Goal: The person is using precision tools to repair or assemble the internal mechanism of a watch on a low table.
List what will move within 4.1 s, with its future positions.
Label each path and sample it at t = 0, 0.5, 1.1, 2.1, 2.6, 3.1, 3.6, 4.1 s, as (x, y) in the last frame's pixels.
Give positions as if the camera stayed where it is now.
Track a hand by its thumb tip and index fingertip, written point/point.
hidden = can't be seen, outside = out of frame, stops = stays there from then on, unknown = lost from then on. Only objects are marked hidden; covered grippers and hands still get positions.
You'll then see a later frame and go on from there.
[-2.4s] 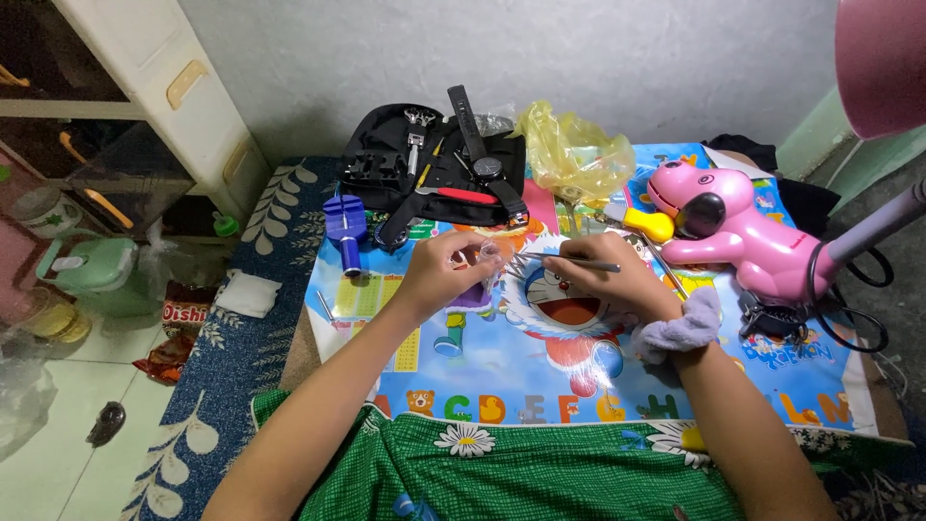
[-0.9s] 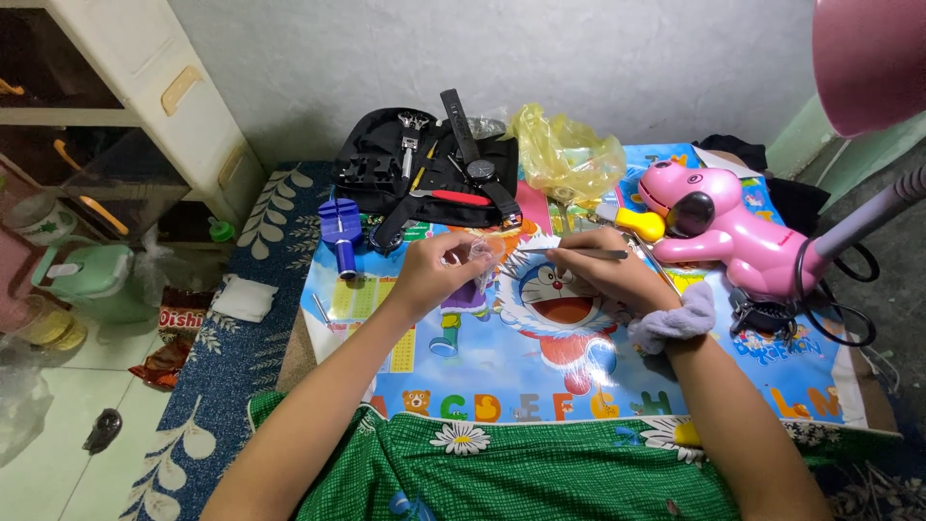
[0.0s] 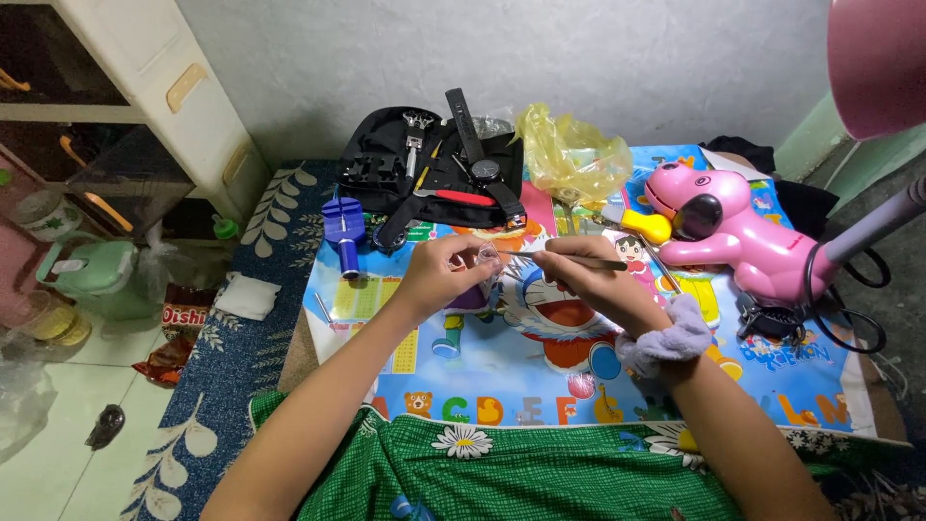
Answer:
metal tweezers: (576, 259) (590, 253) (578, 273) (572, 275) (582, 266) (582, 266) (570, 275) (569, 279)
right hand: (539, 251)/(548, 287) (559, 243)/(567, 278) (554, 266)/(572, 284) (552, 269)/(569, 290) (552, 252)/(567, 291) (551, 253)/(567, 292) (551, 274)/(575, 292) (549, 276)/(573, 296)

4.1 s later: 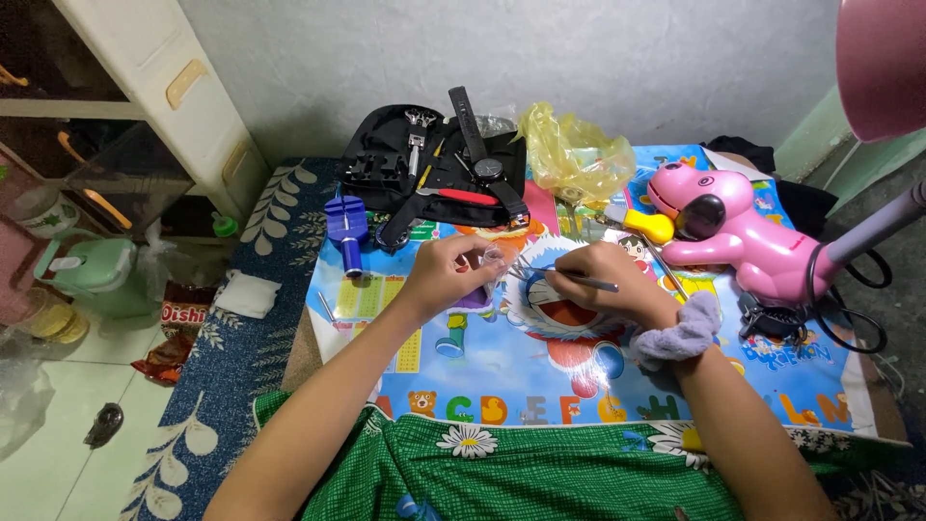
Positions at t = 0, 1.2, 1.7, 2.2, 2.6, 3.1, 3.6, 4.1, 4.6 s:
metal tweezers: (573, 278) (582, 257) (568, 272) (570, 271) (579, 261) (560, 277) (576, 266) (569, 271) (581, 275)
right hand: (552, 274)/(576, 295) (558, 248)/(575, 277) (547, 265)/(568, 286) (550, 266)/(575, 287) (556, 250)/(570, 280) (534, 262)/(554, 294) (553, 253)/(571, 278) (554, 261)/(575, 285) (550, 249)/(566, 291)

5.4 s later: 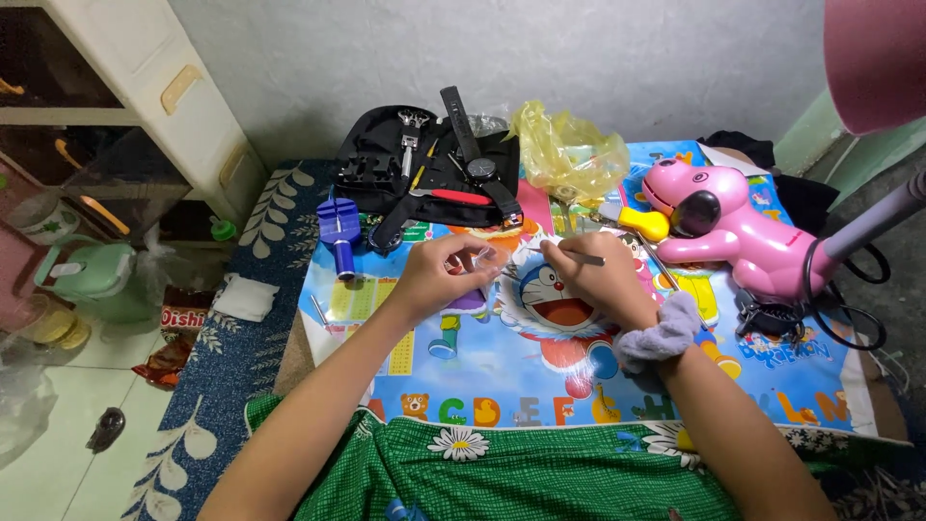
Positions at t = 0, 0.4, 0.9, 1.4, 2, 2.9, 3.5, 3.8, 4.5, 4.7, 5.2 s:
metal tweezers: (564, 255) (562, 261) (571, 260) (555, 286) (574, 269) (556, 280) (556, 281) (561, 277) (569, 268) (569, 268) (604, 253)
right hand: (550, 237)/(563, 269) (542, 246)/(559, 279) (550, 234)/(552, 275) (535, 253)/(548, 297) (546, 251)/(574, 283) (538, 268)/(566, 293) (536, 269)/(567, 294) (538, 259)/(568, 292) (538, 261)/(551, 300) (536, 261)/(549, 302) (563, 250)/(567, 283)

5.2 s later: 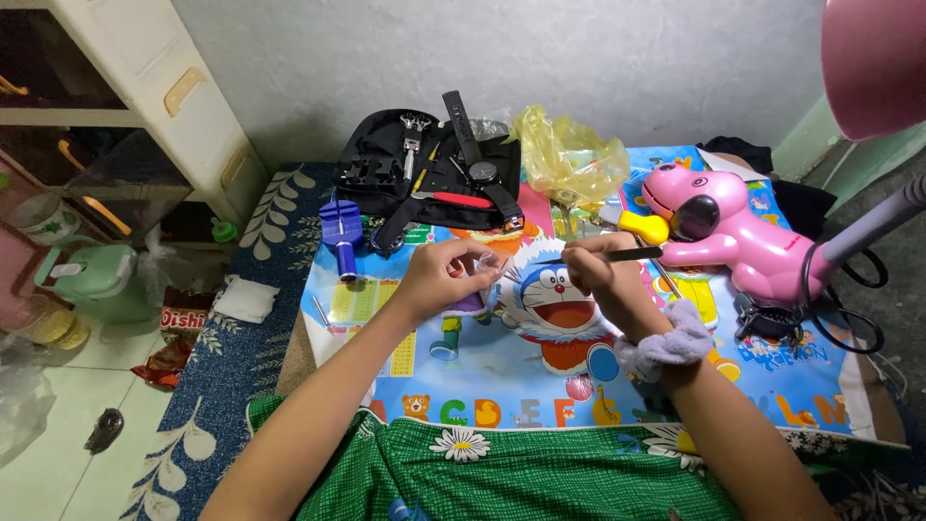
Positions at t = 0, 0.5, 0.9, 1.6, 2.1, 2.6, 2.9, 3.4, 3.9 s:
metal tweezers: (605, 256) (563, 270) (558, 287) (565, 275) (572, 269) (584, 262) (566, 278) (555, 283) (554, 288)
right hand: (565, 253)/(568, 286) (541, 266)/(561, 289) (534, 275)/(562, 293) (542, 265)/(569, 292) (541, 254)/(551, 295) (551, 249)/(561, 287) (537, 266)/(563, 295) (536, 274)/(563, 297) (535, 282)/(568, 301)

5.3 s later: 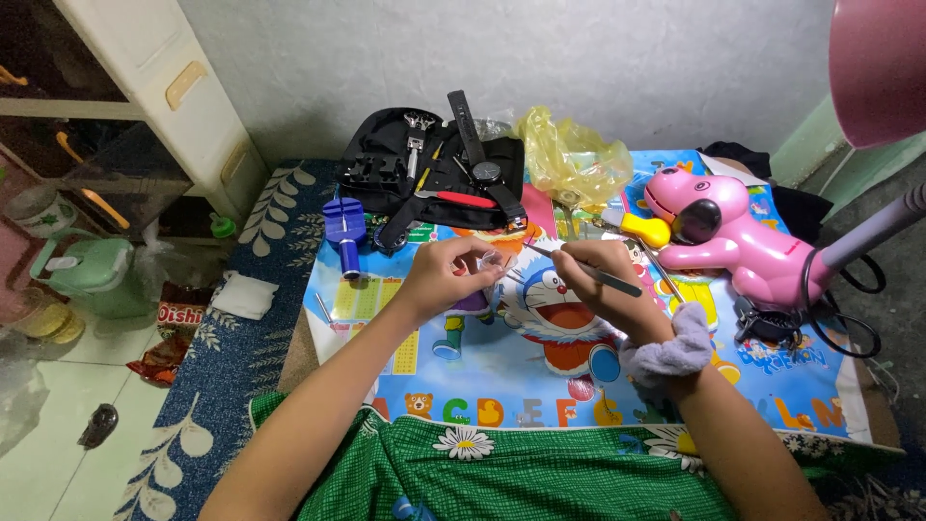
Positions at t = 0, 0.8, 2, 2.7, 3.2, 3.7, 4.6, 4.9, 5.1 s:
right hand: (554, 249)/(567, 289) (550, 255)/(565, 294) (543, 273)/(568, 295) (561, 243)/(569, 287) (559, 247)/(568, 288) (552, 261)/(573, 289) stops

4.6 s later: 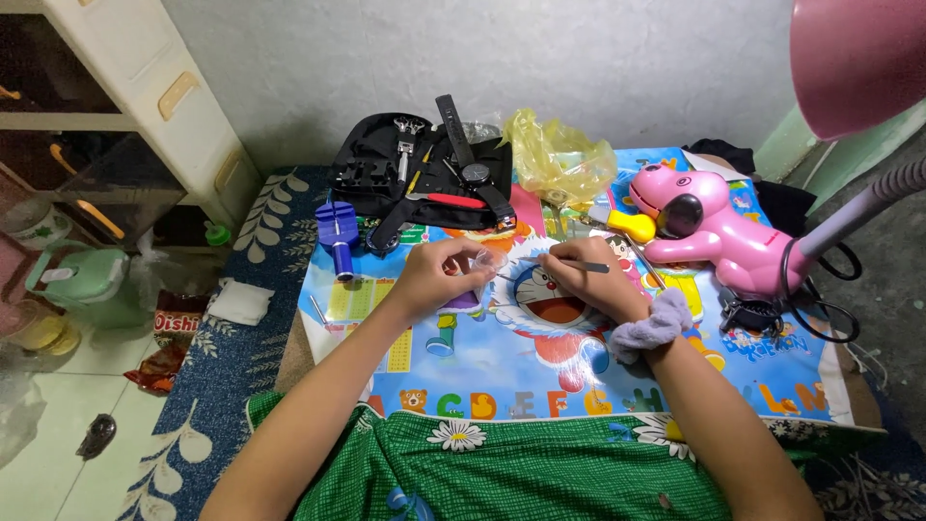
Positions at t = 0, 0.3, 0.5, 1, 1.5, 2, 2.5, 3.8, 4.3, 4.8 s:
metal tweezers: (564, 262) (564, 264) (560, 265) (559, 270) (575, 256) (555, 264) (575, 275) (550, 281) (567, 297) (566, 309)
left hand: (489, 275)/(488, 257) (489, 275)/(487, 258) (487, 273)/(485, 256) (487, 269)/(483, 255) (489, 271)/(484, 256) (491, 266)/(484, 255) (483, 260)/(478, 253) (482, 257)/(478, 254) (484, 261)/(479, 255) (487, 269)/(481, 256)
right hand: (542, 257)/(561, 284) (541, 258)/(561, 284) (538, 255)/(559, 282) (538, 260)/(557, 283) (555, 248)/(560, 281) (528, 256)/(534, 291) (544, 271)/(558, 297) (530, 269)/(539, 300) (540, 301)/(579, 311) (540, 320)/(577, 323)

